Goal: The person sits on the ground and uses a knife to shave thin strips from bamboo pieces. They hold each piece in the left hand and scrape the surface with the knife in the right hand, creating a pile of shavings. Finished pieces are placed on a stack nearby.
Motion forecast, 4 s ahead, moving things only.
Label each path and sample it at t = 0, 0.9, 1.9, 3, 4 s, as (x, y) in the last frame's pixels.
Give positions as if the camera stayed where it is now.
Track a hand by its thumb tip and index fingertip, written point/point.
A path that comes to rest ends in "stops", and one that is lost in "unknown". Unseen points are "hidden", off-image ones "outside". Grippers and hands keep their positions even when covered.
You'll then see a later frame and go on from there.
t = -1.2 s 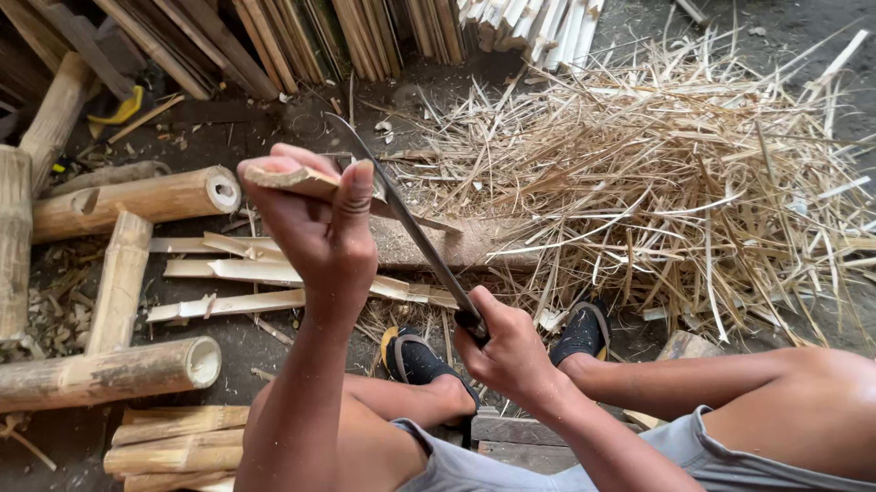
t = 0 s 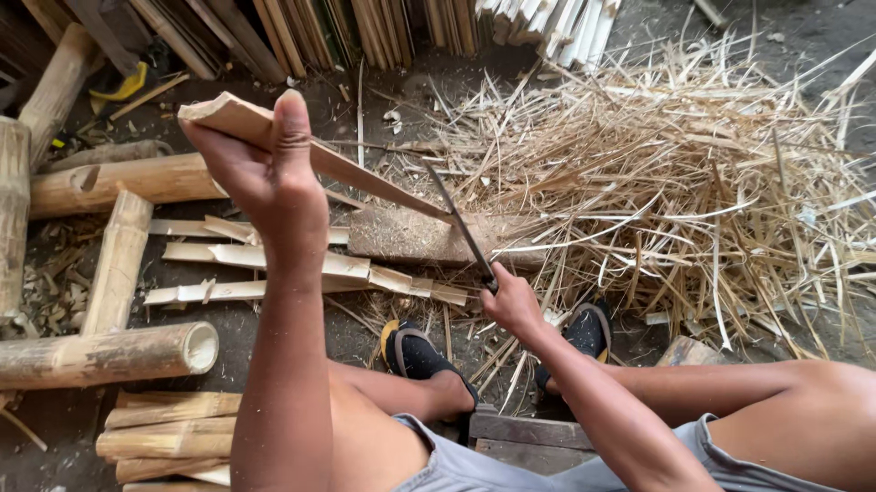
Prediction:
flat bamboo slat: (328, 163) (413, 295) (367, 221) (344, 214) (363, 207)
long knife with black handle: (463, 230) (565, 251) (460, 256) (496, 245) (503, 249)
left hand: (291, 93)/(251, 110) (465, 226)/(463, 182) (255, 190)/(285, 209) (219, 181)/(247, 197) (262, 161)/(274, 184)
right hand: (484, 289)/(492, 277) (556, 296)/(561, 290) (485, 317)/(491, 300) (501, 285)/(510, 273) (506, 286)/(513, 268)

